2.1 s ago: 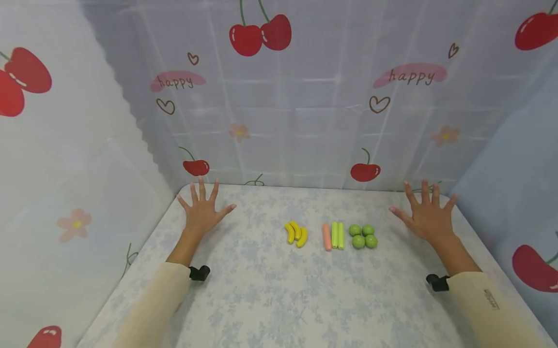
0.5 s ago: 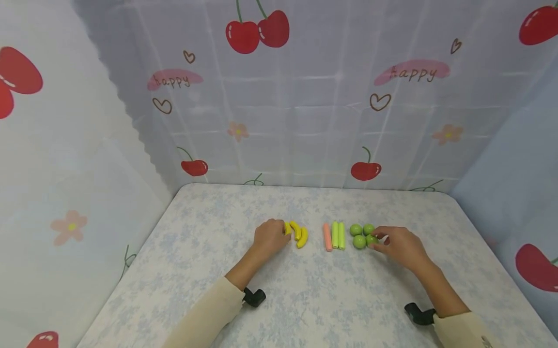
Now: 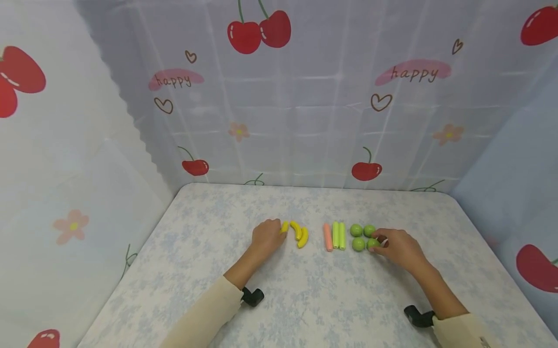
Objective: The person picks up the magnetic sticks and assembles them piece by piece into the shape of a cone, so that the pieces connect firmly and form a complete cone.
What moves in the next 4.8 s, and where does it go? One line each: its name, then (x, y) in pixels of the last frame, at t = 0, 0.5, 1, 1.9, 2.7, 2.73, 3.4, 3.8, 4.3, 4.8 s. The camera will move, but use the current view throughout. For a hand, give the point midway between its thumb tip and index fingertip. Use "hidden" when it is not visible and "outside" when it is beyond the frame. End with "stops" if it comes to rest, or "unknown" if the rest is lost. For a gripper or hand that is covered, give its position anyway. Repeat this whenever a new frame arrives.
yellow curved magnetic stick: (284, 228) (279, 240) (286, 255) (293, 263) (291, 276) (291, 277) (294, 285) stops
green magnetic ball: (372, 245) (374, 240) (356, 246) (316, 249) (306, 259) (305, 260) (302, 264) stops
left hand: (285, 234) (282, 243) (288, 258) (296, 266) (299, 269) (299, 270) (300, 275) stops
right hand: (374, 246) (375, 242) (357, 246) (318, 249) (308, 259) (307, 259) (311, 243) (309, 230) stops

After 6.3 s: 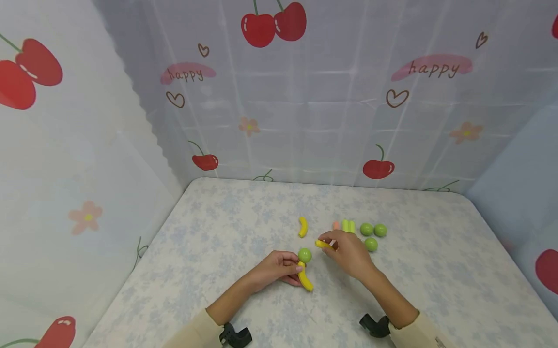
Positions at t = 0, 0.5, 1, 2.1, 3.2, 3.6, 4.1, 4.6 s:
yellow curved magnetic stick: (303, 278) (304, 278) (304, 282) (303, 292) (304, 291) (303, 289) (303, 288) (302, 284)
yellow curved magnetic stick: (327, 246) (324, 249) (320, 252) (310, 256) (311, 256) (310, 254) (309, 255) (307, 249)
green magnetic ball: (305, 255) (305, 254) (302, 257) (295, 270) (295, 271) (295, 269) (294, 268) (293, 264)
green magnetic ball: (380, 230) (380, 230) (380, 230) (380, 230) (380, 230) (380, 230) (383, 224) (357, 223)
left hand: (307, 268) (306, 267) (306, 266) (305, 265) (305, 264) (304, 262) (303, 261) (301, 256)
right hand: (322, 245) (319, 250) (316, 254) (317, 244) (379, 218) (379, 228) (382, 222) (360, 223)

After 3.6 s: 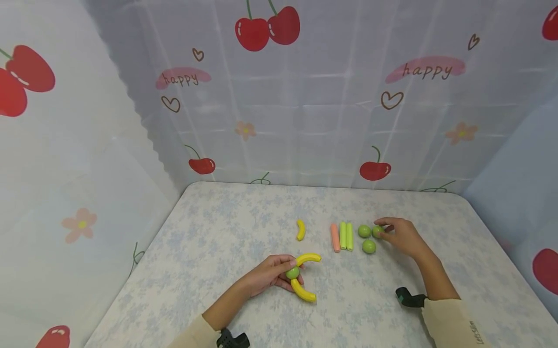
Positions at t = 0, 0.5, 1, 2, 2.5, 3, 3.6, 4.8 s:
green magnetic ball: (378, 231) (380, 225) (355, 225) (320, 255) (320, 257) (315, 259) stops
right hand: (377, 230) (380, 224) (357, 224) (321, 255) (320, 259) (319, 259) (317, 259) (306, 223)

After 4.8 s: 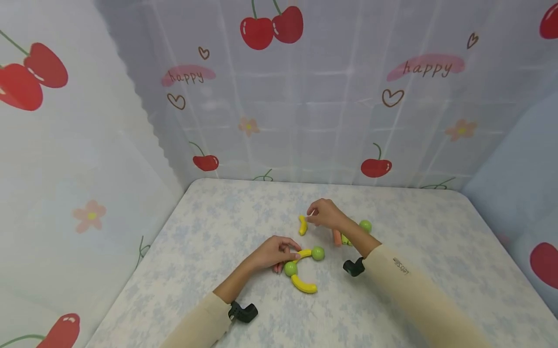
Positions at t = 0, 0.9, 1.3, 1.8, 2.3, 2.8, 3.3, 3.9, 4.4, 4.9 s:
yellow curved magnetic stick: (303, 286) (302, 286) (302, 286) (302, 285) (303, 284) (306, 283) (306, 284) (305, 284) (319, 284) (334, 280)
yellow curved magnetic stick: (302, 254) (300, 253) (300, 253) (298, 253) (297, 252) (296, 253) (296, 254) (296, 255) (292, 270) (303, 288)
yellow curved magnetic stick: (303, 225) (307, 224) (313, 223) (324, 234) (331, 255) (329, 254) (328, 254) (331, 257) (317, 248) (310, 254)
green magnetic ball: (290, 269) (290, 269) (290, 268) (289, 268) (289, 269) (291, 271) (291, 271) (291, 271) (302, 286) (325, 294)
green magnetic ball: (318, 253) (317, 253) (316, 252) (314, 251) (313, 249) (311, 248) (310, 248) (311, 250) (300, 253) (298, 267)
left hand: (303, 254) (303, 254) (303, 254) (302, 253) (301, 252) (301, 250) (308, 242) (327, 246) (314, 248) (309, 257)
right hand: (308, 218) (307, 221) (313, 221) (323, 233) (328, 251) (326, 252) (330, 270) (310, 291) (320, 284) (330, 277)

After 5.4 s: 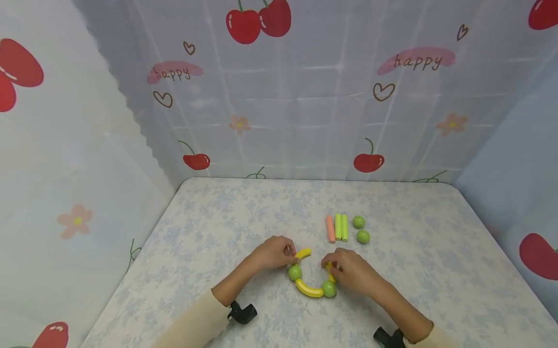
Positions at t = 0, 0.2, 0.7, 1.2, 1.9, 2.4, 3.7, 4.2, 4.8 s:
green magnetic ball: (364, 237) (364, 237) (363, 237) (362, 237) (341, 236) (320, 248) (316, 251) stops
right hand: (328, 270) (328, 266) (354, 230) (363, 236) (343, 238) (322, 247) (332, 265) (333, 260) (331, 259)

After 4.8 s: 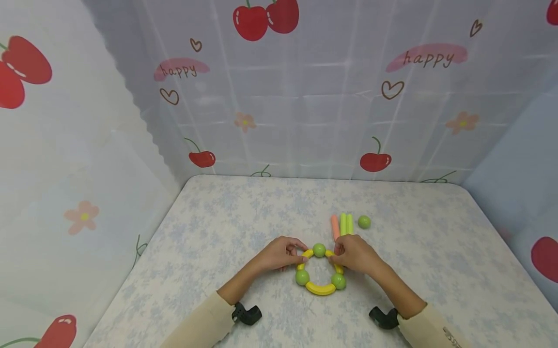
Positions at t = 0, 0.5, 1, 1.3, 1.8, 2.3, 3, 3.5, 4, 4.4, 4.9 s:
lime straight magnetic stick: (350, 225) (350, 225) (350, 225) (350, 225) (347, 227) (350, 225) (331, 225) (320, 234) stops
right hand: (336, 259) (335, 259) (350, 234) (354, 229) (353, 235) (354, 235) (333, 234) (324, 244) stops

